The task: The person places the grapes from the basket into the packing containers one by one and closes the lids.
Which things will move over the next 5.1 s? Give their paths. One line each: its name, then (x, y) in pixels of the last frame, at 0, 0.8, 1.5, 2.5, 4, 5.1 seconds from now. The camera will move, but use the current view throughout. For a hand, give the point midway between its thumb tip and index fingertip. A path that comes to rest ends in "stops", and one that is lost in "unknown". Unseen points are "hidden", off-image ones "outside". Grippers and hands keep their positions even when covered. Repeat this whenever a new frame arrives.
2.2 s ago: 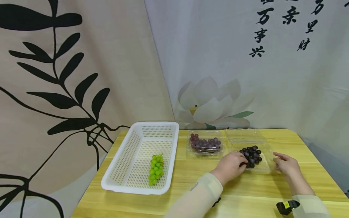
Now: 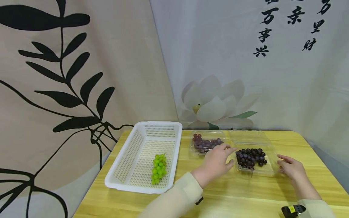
bunch of green grapes: (159, 168) (159, 168) (160, 169) (162, 164) (162, 138) (197, 128)
left hand: (232, 154) (167, 142) (155, 154) (161, 162) (158, 138) (193, 128)

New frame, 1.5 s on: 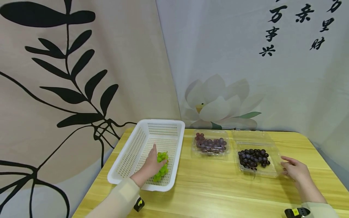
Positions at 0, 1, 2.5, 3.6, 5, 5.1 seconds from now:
bunch of green grapes: (161, 167) (164, 162) (164, 137) (200, 127) (239, 141) (241, 142)
left hand: (157, 152) (163, 160) (160, 136) (196, 126) (235, 140) (236, 140)

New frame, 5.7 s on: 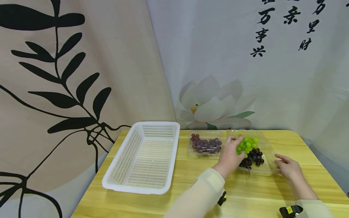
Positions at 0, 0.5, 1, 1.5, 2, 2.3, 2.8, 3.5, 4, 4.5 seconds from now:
bunch of green grapes: (247, 145) (251, 150) (258, 158) (260, 161) (261, 161) (261, 161) (259, 160) stops
left hand: (243, 143) (249, 148) (254, 157) (252, 163) (248, 157) (237, 156) (230, 161) (232, 161) stops
right hand: (273, 157) (271, 156) (271, 156) (272, 157) (274, 155) (270, 150) (255, 159) (255, 160) (259, 161) (255, 167)

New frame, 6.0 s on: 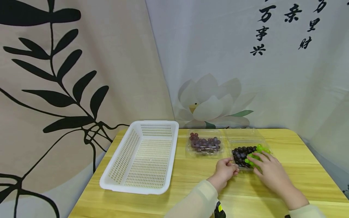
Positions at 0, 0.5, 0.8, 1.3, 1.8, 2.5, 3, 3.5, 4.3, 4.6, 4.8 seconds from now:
right hand: (246, 162) (256, 154) (258, 157) (271, 141) (266, 140) (266, 130) (271, 127) (275, 130) (276, 144) (279, 152) (279, 155)

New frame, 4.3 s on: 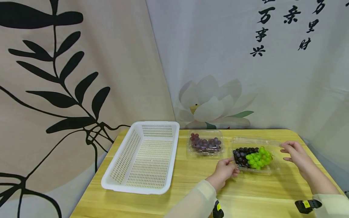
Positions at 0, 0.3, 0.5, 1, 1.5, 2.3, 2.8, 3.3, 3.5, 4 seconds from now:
left hand: (232, 161) (230, 159) (229, 157) (229, 156) (231, 159) (232, 159) (234, 164) (236, 167) stops
right hand: (277, 145) (279, 153) (279, 156) (274, 167) (274, 171) (274, 171) (276, 154) (270, 152) stops

